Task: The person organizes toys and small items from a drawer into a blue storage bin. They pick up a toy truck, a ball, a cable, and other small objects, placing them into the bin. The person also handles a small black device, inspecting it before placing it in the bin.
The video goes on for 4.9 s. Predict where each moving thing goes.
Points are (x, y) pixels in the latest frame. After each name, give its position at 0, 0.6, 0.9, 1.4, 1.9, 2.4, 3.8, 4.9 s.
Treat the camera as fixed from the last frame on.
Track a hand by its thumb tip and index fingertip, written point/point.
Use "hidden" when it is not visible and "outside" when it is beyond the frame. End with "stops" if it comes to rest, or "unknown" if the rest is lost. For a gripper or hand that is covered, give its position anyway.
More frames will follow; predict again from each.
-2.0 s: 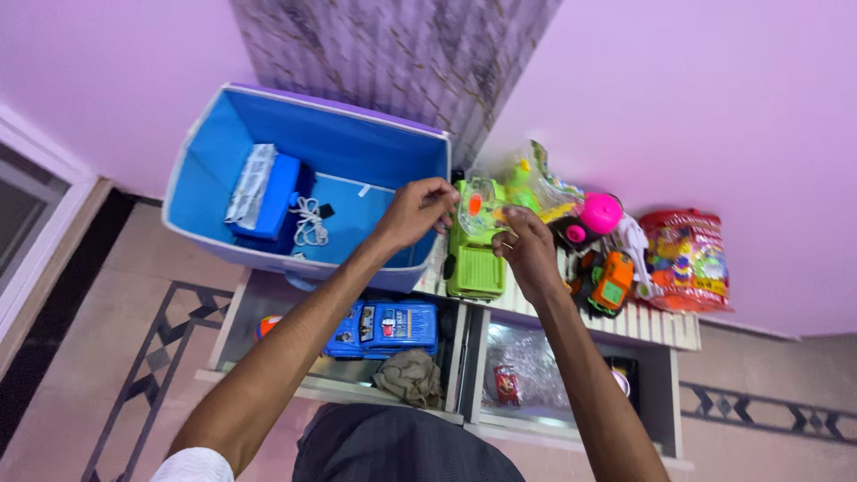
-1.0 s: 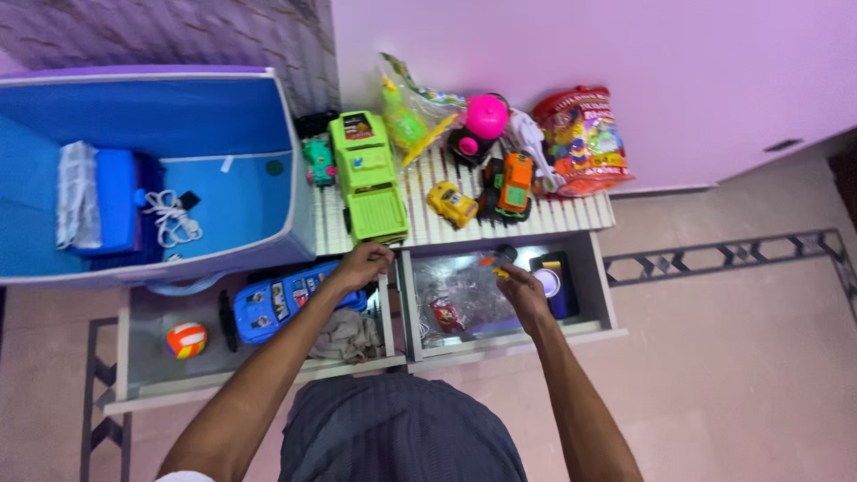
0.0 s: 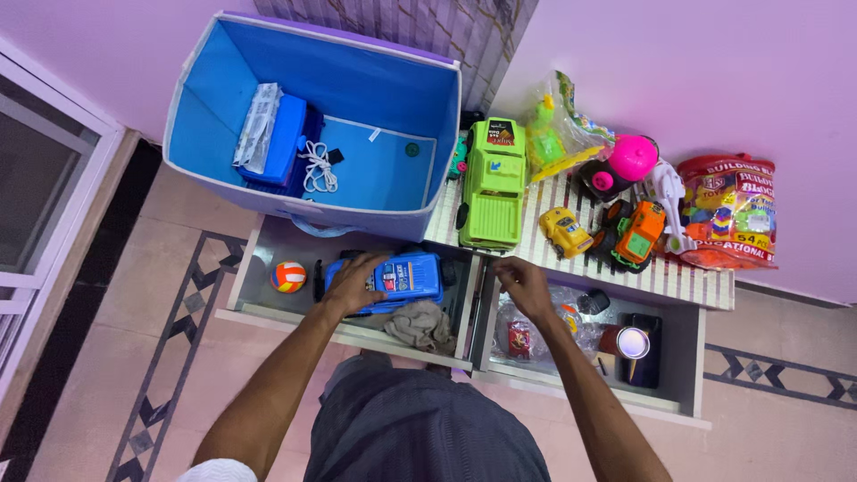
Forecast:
small orange striped ball: (288, 277) (277, 279) (284, 286) (295, 297) (289, 281) (351, 286) (429, 327) (439, 317)
coiled white cable: hidden hidden hidden hidden hidden hidden (572, 288) (503, 241)
left hand: (382, 300)/(386, 257) (308, 294)/(316, 272) (290, 302)/(301, 253) (291, 311)/(287, 271) (294, 266)/(290, 272) (354, 273)/(360, 281) (462, 321)/(459, 296) (506, 240)/(503, 244)
right hand: (500, 274)/(495, 266) (489, 262)/(484, 257) (487, 256)/(482, 254) (478, 250)/(473, 249) (535, 247)/(517, 256) (512, 317)/(516, 298) (574, 294)/(574, 289) (558, 327)/(571, 328)

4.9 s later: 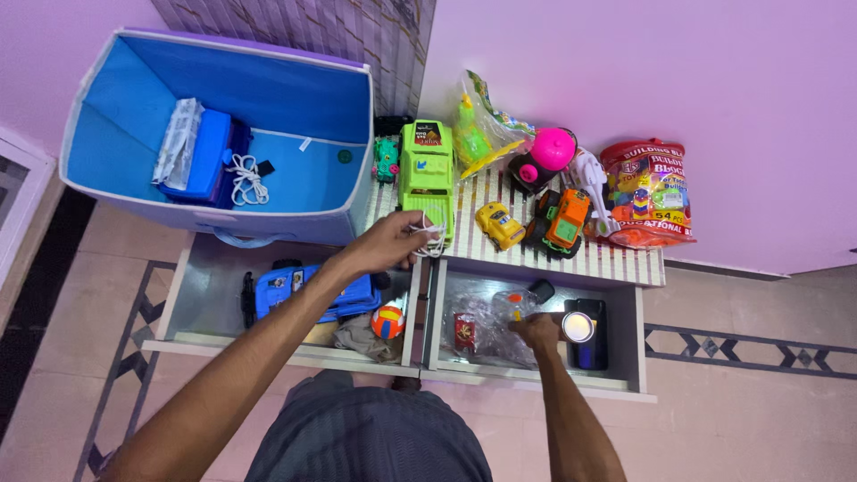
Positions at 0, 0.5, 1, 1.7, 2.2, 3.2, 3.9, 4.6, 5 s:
clear plastic toy gun with orange and yellow parts: (513, 303) (524, 277) (466, 164) (220, 64) (209, 86) (199, 217) (211, 210) (204, 204) (204, 204)
coiled white cable: (428, 237) (408, 216) (293, 172) (10, 73) (109, 191) (145, 186) (198, 216) (164, 211) (142, 201)
left hand: (430, 236)/(430, 240) (410, 206)/(424, 199) (303, 162)/(316, 153) (47, 74)/(58, 56) (106, 192)/(127, 181) (140, 192)/(157, 183) (187, 221)/(194, 218) (178, 208)/(192, 198) (191, 175)/(197, 177)
right hand: (510, 324)/(524, 325) (537, 301)/(538, 302) (487, 202)/(482, 184) (255, 104)/(256, 90) (244, 118)/(245, 107) (226, 205)/(219, 204) (231, 195)/(230, 192) (230, 174)/(221, 165) (266, 135)/(260, 129)

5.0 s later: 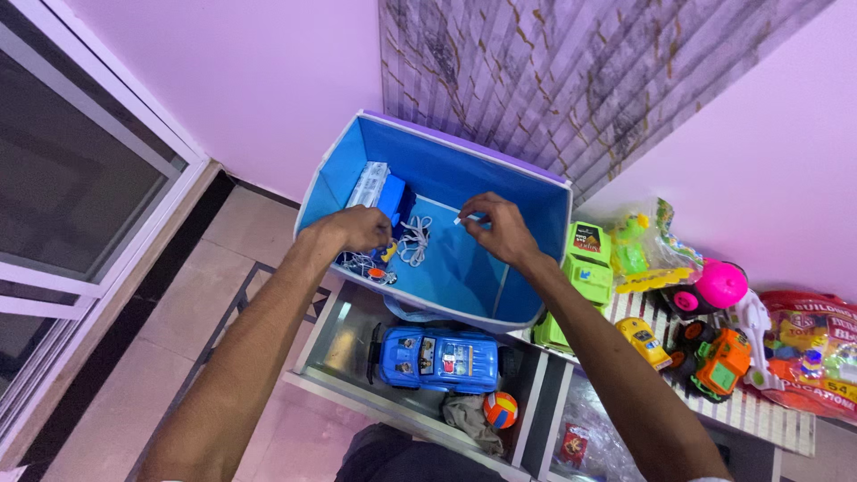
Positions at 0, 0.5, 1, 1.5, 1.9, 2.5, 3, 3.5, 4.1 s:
small orange striped ball: (499, 410) (499, 410) (499, 410) (499, 410) (492, 407) (566, 348) (448, 250) (383, 251) (363, 269)
blue fabric storage bin: (435, 222) (435, 222) (435, 222) (435, 222) (435, 222) (435, 222) (435, 222) (435, 222) (428, 241)
left hand: (386, 240)/(385, 240) (478, 256)/(475, 232) (446, 371)/(449, 363) (450, 374)/(452, 343) (441, 388)/(453, 334) (435, 372)/(432, 368) (368, 224)/(364, 221) (338, 252)/(345, 249) (339, 261)/(359, 239)
right hand: (468, 224)/(462, 216) (550, 255)/(552, 248) (557, 341)/(557, 332) (508, 406)/(509, 393) (497, 433)/(502, 387) (571, 360)/(579, 332) (459, 276)/(445, 229) (387, 269)/(387, 233) (366, 287)/(379, 256)

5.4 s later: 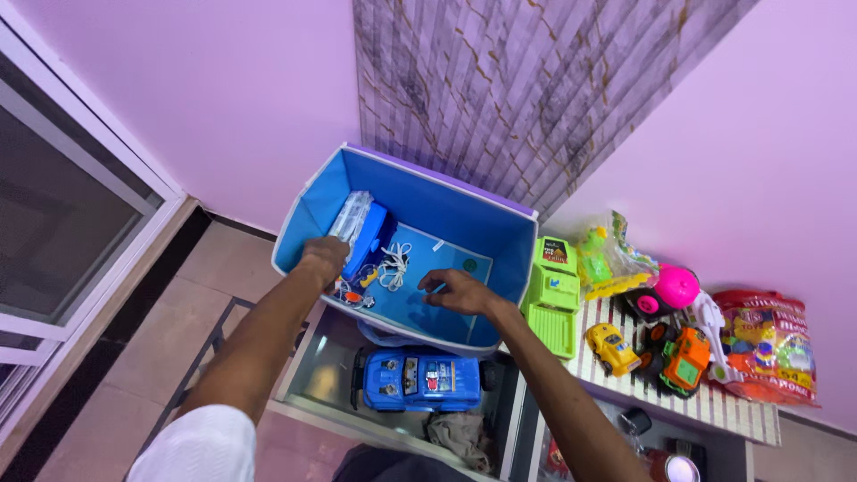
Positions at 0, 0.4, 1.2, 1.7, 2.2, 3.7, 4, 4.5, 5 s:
left hand: (331, 280)/(339, 259) (324, 256)/(330, 252) (375, 246)/(371, 228) (378, 308)/(365, 319) (438, 397)/(433, 385) (382, 399)/(366, 347) (394, 396)/(371, 361) (399, 391)/(391, 373) (389, 390)/(379, 381)
right hand: (425, 300)/(422, 287) (433, 303)/(430, 291) (508, 243)/(502, 237) (561, 306)/(556, 303) (522, 386)/(517, 384) (486, 398)/(501, 364) (473, 404)/(501, 367) (478, 394)/(507, 380) (517, 389)/(515, 383)

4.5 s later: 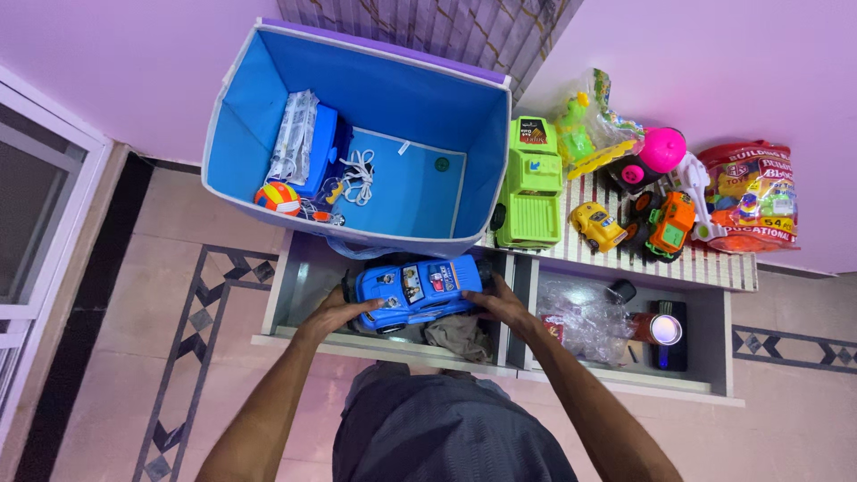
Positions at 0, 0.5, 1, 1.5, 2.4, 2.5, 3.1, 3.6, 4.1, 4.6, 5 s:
small yellow toy car: (596, 226) (596, 226) (591, 220) (613, 192) (355, 140) (352, 142) (351, 154) (363, 154) (374, 123) (337, 140) (328, 140)
left hand: (382, 306)/(372, 290) (373, 307)/(362, 300) (363, 302)/(339, 280) (318, 275)/(301, 260) (228, 117)/(224, 100) (239, 119)/(234, 98) (287, 115)/(295, 101) (349, 161)/(341, 113) (354, 111)/(350, 109) (328, 119)/(320, 107) (315, 127)/(318, 105)
right hand: (464, 294)/(493, 276) (503, 283)/(500, 277) (582, 241)/(617, 209) (599, 205)/(629, 199) (339, 159)/(373, 133) (337, 166)/(371, 131) (352, 180)/(370, 145) (375, 186)/(367, 163) (387, 87)/(371, 115) (433, 172)/(432, 168) (435, 157)/(430, 152)

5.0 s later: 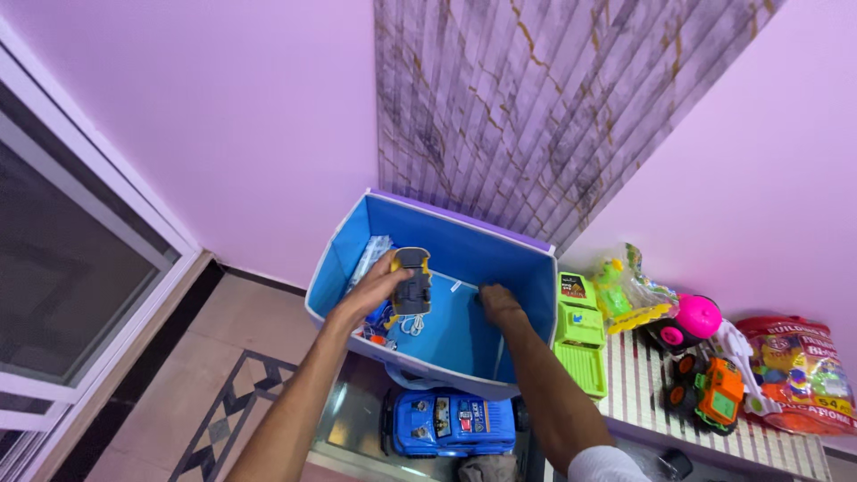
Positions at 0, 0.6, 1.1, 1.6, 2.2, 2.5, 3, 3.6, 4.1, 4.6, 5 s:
small yellow toy car: (411, 281) (382, 276) (402, 267) (409, 269) (415, 270) (416, 270) (414, 270) (419, 254) (430, 282) (424, 278) (424, 285)
small green toy wheel: hidden (449, 286) (406, 260) (438, 260) (432, 254) (432, 255) (427, 254) (409, 239) hidden hidden hidden
left hand: (409, 273)/(411, 256) (368, 260)/(396, 253) (386, 262)/(394, 260) (395, 264)/(400, 255) (414, 275)/(409, 251) (415, 277)/(411, 253) (407, 269)/(403, 249) (385, 274)/(380, 250) (390, 278)/(386, 261) stops
right hand: (488, 300)/(483, 294) (445, 302)/(443, 286) (408, 274)/(408, 245) (435, 264)/(440, 252) (429, 260)/(433, 254) (428, 262)/(433, 257) (439, 273)/(441, 256) (425, 263)/(433, 256) (439, 295)/(447, 276) (431, 294)/(446, 272) (413, 294)/(439, 288)

